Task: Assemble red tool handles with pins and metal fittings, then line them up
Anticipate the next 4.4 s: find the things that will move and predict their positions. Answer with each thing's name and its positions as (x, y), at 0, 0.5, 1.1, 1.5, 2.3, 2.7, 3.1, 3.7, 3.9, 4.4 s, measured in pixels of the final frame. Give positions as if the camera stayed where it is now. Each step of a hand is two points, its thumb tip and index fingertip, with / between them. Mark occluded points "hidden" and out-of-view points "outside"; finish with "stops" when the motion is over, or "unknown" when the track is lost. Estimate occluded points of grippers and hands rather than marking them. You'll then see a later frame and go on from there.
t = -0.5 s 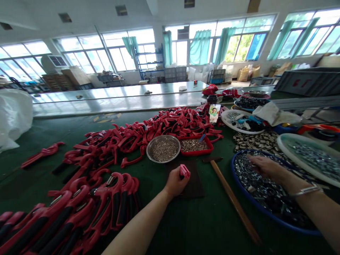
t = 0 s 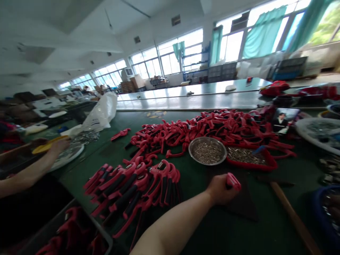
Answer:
red tool handle with black grip: (233, 182) (230, 178) (238, 183) (226, 184) (250, 196) (279, 218) (252, 186) (231, 191) (228, 196) (228, 198)
looped metal fitting: hidden (283, 204) (260, 197) (250, 189) (265, 196) (277, 192) (290, 200) (252, 193) stops
left hand: (238, 189)/(236, 189) (238, 184)/(235, 182) (251, 188)/(246, 189) (239, 180)/(234, 182) (262, 205)/(257, 201) (272, 219)/(276, 219) (261, 197)/(260, 193) (248, 197)/(248, 192) (245, 195)/(246, 190) (245, 199)/(247, 192)

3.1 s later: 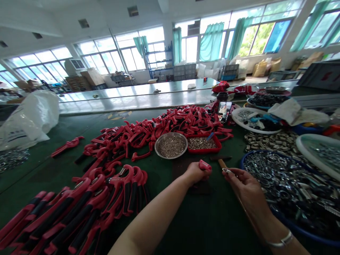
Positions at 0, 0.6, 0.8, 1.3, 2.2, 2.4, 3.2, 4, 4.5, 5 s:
red tool handle with black grip: (205, 167) (189, 176) (187, 181) (187, 183) (194, 180) (193, 183) (194, 194) (184, 189) (189, 184) (190, 184)
looped metal fitting: (226, 171) (202, 174) (202, 175) (202, 175) (204, 180) (204, 183) (198, 175) (187, 170) (189, 168) (190, 166)
left hand: (211, 174)/(210, 171) (200, 177)/(201, 173) (198, 177)/(199, 172) (198, 179)/(200, 174) (206, 183)/(205, 179) (205, 185)/(202, 179) (205, 192)/(204, 188) (185, 177)/(191, 176) (189, 167)/(193, 174) (190, 165)/(194, 172)
right hand: (228, 172)/(228, 168) (207, 177)/(204, 171) (208, 179)/(206, 173) (209, 179)/(207, 173) (206, 178)/(207, 163) (207, 178)/(208, 164) (198, 181)/(197, 166) (215, 191)/(211, 185) (220, 183)/(211, 182) (194, 171)/(190, 166)

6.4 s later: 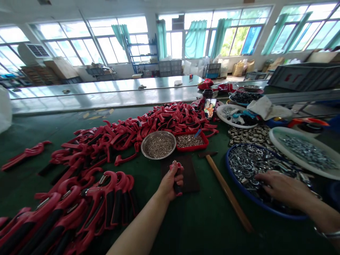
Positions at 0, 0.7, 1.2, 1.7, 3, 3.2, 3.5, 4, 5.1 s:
red tool handle with black grip: (176, 178) (176, 181) (174, 182) (174, 183) (167, 191) (171, 188) (174, 182) (179, 185) (177, 189)
looped metal fitting: (175, 163) (174, 164) (172, 164) (173, 166) (173, 174) (176, 172) (173, 169) (177, 169) (175, 173)
dark metal insert: hidden hidden hidden hidden (170, 199) (175, 193) (185, 182) hidden (185, 182)
left hand: (176, 162)/(180, 166) (175, 163)/(178, 168) (173, 164)/(177, 168) (173, 165)/(178, 169) (164, 199)/(174, 197) (171, 195)/(180, 192) (180, 179)/(181, 179) (187, 182)/(184, 183) (181, 177)/(180, 180)

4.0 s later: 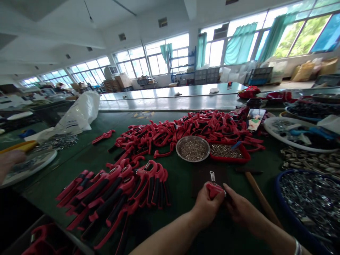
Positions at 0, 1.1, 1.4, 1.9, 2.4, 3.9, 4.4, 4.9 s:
red tool handle with black grip: (214, 191) (211, 195) (209, 195) (210, 194) (214, 192) (210, 176) stops
looped metal fitting: (212, 176) (209, 179) (210, 181) (211, 180) (216, 182) (221, 180) stops
dark metal insert: hidden (220, 192) (220, 191) (222, 191) (223, 199) (213, 187) stops
left hand: (224, 191)/(218, 192) (218, 184)/(214, 188) (217, 184)/(213, 188) (219, 184)/(215, 189) (230, 209)/(216, 200) (217, 146)/(213, 147) (209, 163)/(206, 164) (210, 165)/(208, 167)

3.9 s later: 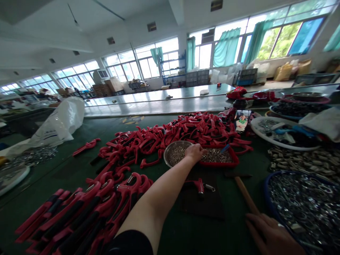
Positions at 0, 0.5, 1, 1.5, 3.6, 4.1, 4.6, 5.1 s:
red tool handle with black grip: (197, 185) (197, 185) (197, 185) (200, 186) (197, 183) (215, 196) (206, 204) (210, 204)
looped metal fitting: (210, 188) (210, 188) (210, 188) (211, 188) (205, 179) (211, 183) (216, 188) (227, 182)
wooden-handled hammer: (250, 202) (250, 202) (250, 202) (250, 202) hidden (254, 210) stops
left hand: (205, 150)/(202, 151) (196, 170)/(194, 172) (198, 173)/(196, 175) (200, 178)/(199, 179) (210, 201)/(194, 181) (199, 177)/(190, 165) unknown

